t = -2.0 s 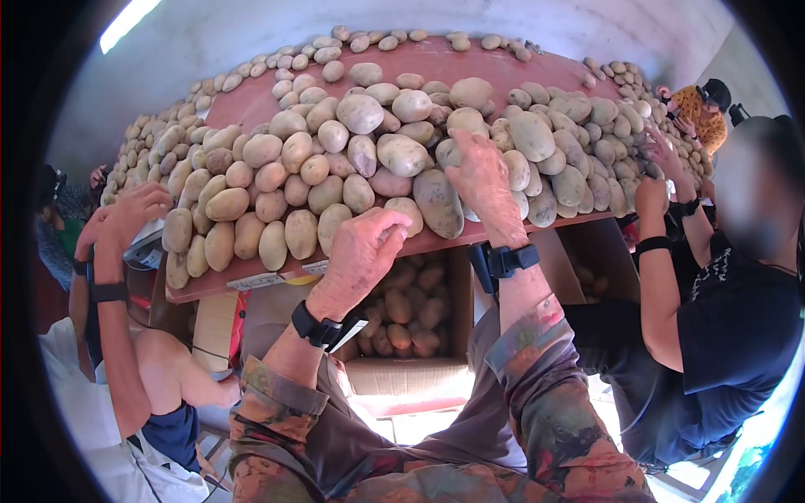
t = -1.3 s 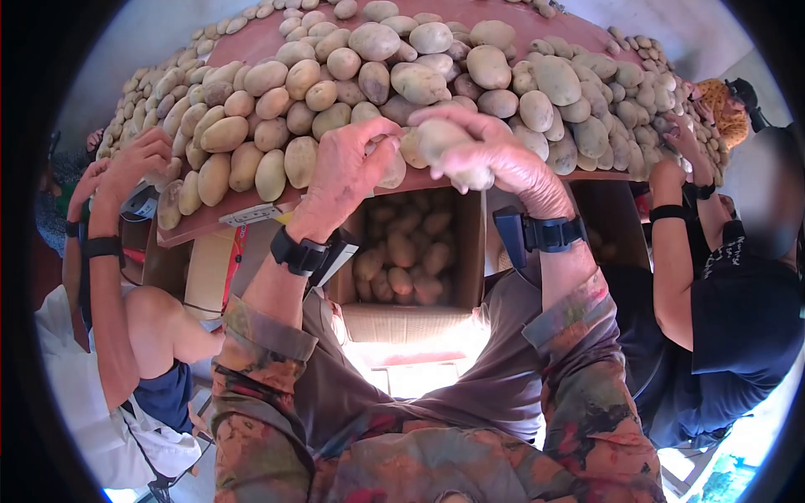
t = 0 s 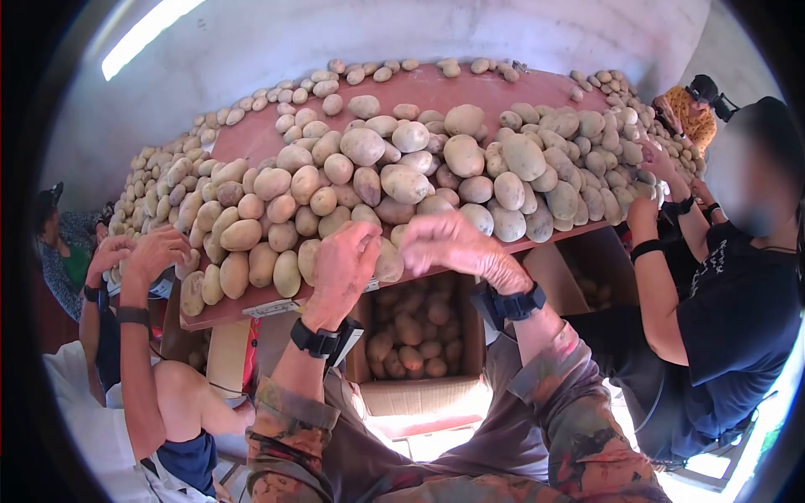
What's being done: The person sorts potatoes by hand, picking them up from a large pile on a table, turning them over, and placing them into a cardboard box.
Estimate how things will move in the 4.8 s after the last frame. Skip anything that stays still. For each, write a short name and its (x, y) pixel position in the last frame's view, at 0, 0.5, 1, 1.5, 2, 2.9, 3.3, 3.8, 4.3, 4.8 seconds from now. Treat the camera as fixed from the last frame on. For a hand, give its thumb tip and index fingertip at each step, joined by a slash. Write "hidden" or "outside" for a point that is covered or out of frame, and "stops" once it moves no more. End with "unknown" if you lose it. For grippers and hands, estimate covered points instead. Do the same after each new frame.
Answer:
long pale blemished potato: (404, 184) (404, 184) (397, 180) (411, 171) (438, 254) hidden hidden hidden hidden hidden
large oval potato: (523, 156) (523, 156) (523, 156) (523, 156) (523, 156) (523, 156) (521, 150) (525, 139) (414, 306) (441, 356)
left hand: (376, 240)/(376, 232) (385, 245)/(384, 237) (387, 250)/(387, 244) (382, 246)/(381, 237) (385, 253)/(383, 243) (388, 252)/(386, 241) (395, 245)/(394, 234) stops
right hand: (407, 254)/(405, 257) (441, 175)/(441, 171) (402, 209)/(388, 187) (420, 176)/(419, 155) (433, 200)/(426, 209) (477, 178)/(478, 169) (514, 153)/(534, 130) (515, 154)/(525, 127) (429, 317)/(401, 292) (434, 330)/(434, 330)

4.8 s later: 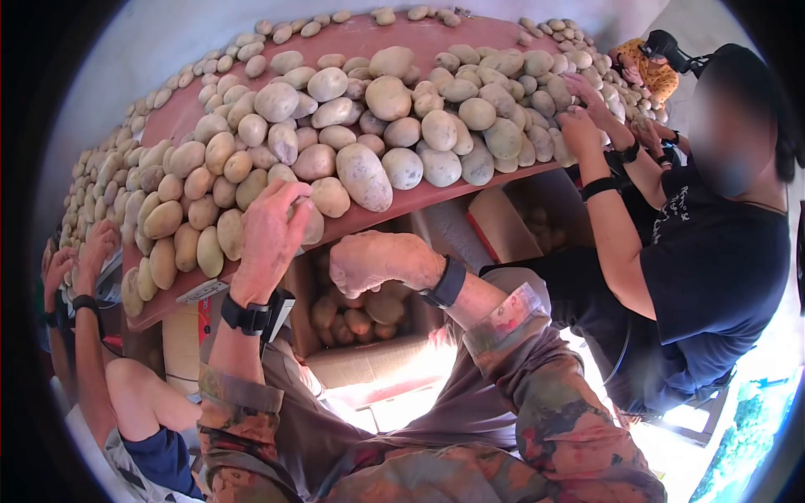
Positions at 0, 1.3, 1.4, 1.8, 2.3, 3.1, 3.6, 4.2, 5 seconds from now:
smooth oval potato: (439, 130) (394, 160) (370, 196) (350, 284) hidden hidden hidden hidden hidden
tan oval potato: (477, 113) (477, 113) (477, 113) (477, 113) (477, 113) (477, 113) (495, 99) (478, 100) (351, 270)
right hand: (363, 292)/(364, 292) (394, 171)/(386, 133) (373, 215)/(355, 180) (359, 298)/(335, 278) (334, 302)/(317, 282) (440, 127)/(446, 104) (466, 125)/(482, 99) (488, 104)/(498, 86) (351, 265)/(335, 247)

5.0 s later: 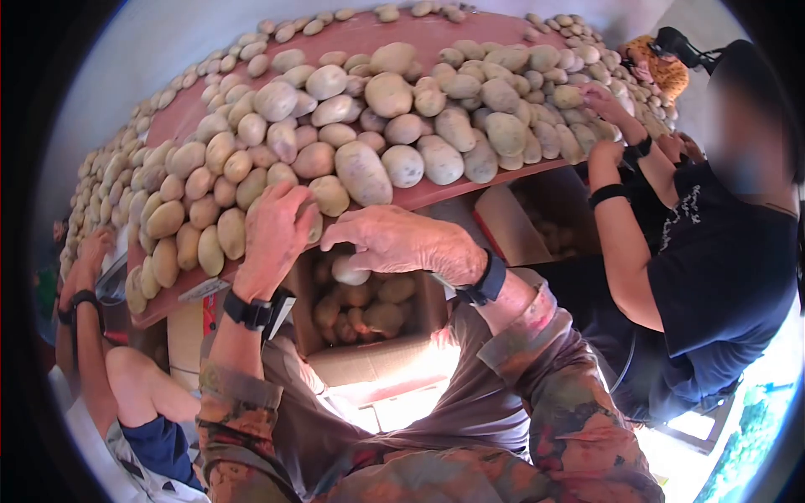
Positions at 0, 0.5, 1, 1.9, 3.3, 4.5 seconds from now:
right hand: (349, 266)/(332, 248) (423, 139)/(424, 129) (494, 136)/(524, 114) (506, 125)/(526, 110) (426, 136)/(427, 125) (495, 117)/(490, 87)

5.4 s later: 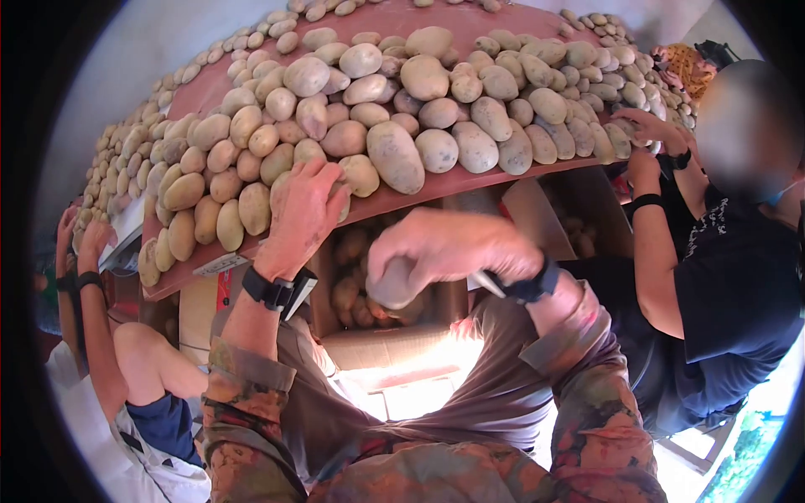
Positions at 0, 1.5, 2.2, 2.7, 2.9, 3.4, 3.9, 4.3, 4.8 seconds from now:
greyish oblong potato: (491, 118) (488, 113) (396, 265) hidden hidden hidden hidden hidden hidden
tan oblong potato: (498, 82) (498, 82) (498, 82) (498, 82) (498, 82) (498, 82) (498, 82) (498, 81) (480, 89)
right hand: (411, 295)/(379, 281) (480, 121)/(497, 96) (405, 283)/(386, 264) (404, 253)/(396, 233) (402, 237)/(391, 217) (418, 143)/(416, 127) (451, 97)/(464, 76) (444, 97)/(462, 85) (474, 78)/(483, 75)

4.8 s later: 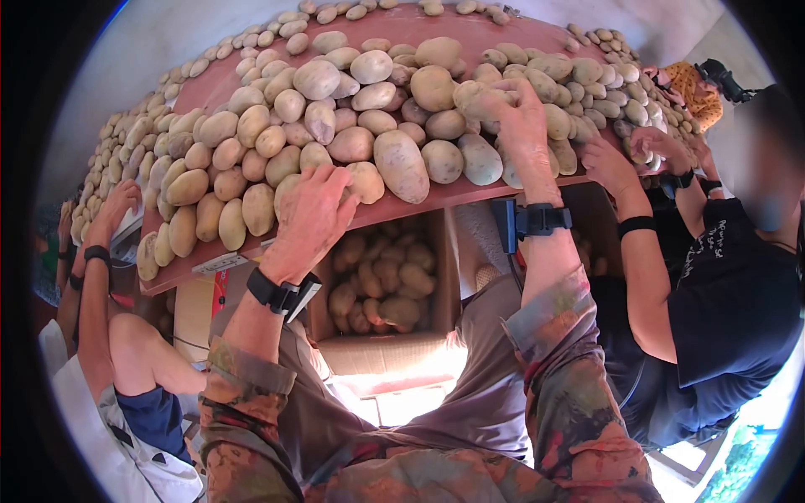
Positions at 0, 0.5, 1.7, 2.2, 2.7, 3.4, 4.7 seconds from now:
tan oblong potato: (488, 103) (408, 248) hidden hidden hidden hidden hidden
brownish oval potato: hidden hidden hidden (444, 122) (466, 119) (392, 200) hidden
right hand: (484, 92)/(492, 89) (411, 246)/(407, 225) (425, 143)/(431, 126) (441, 130)/(456, 107) (466, 117)/(474, 95) (403, 194)/(383, 169) (426, 114)/(421, 79)

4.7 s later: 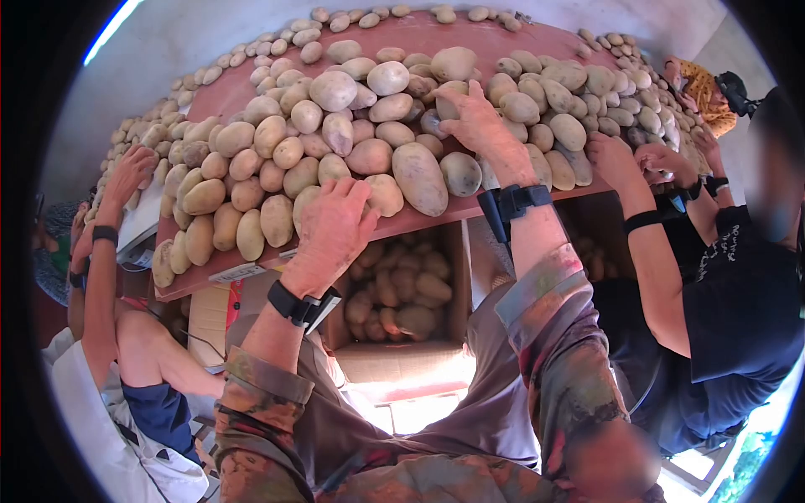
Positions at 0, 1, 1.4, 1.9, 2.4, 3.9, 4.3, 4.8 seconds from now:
large roundish tan potato: (454, 101) (457, 122) (463, 113) (397, 261) hidden hidden hidden hidden
plump pale pinkish potato: (333, 91) (333, 91) (333, 91) (333, 91) (333, 91) (334, 89) (333, 90) (321, 80)
left hand: (373, 212)/(366, 197) (374, 213)/(366, 198) (374, 211)/(365, 198) (374, 213)/(364, 196) (372, 214)/(363, 198) (351, 123)/(341, 83) (347, 112)/(345, 77) (341, 87)/(328, 58)
right hand: (443, 126)/(438, 90) (447, 133)/(461, 96) (449, 130)/(463, 84) (411, 278)/(377, 246) (395, 302)/(388, 294) (380, 304)/(374, 291) (382, 293)/(381, 286) (385, 286)/(386, 281)

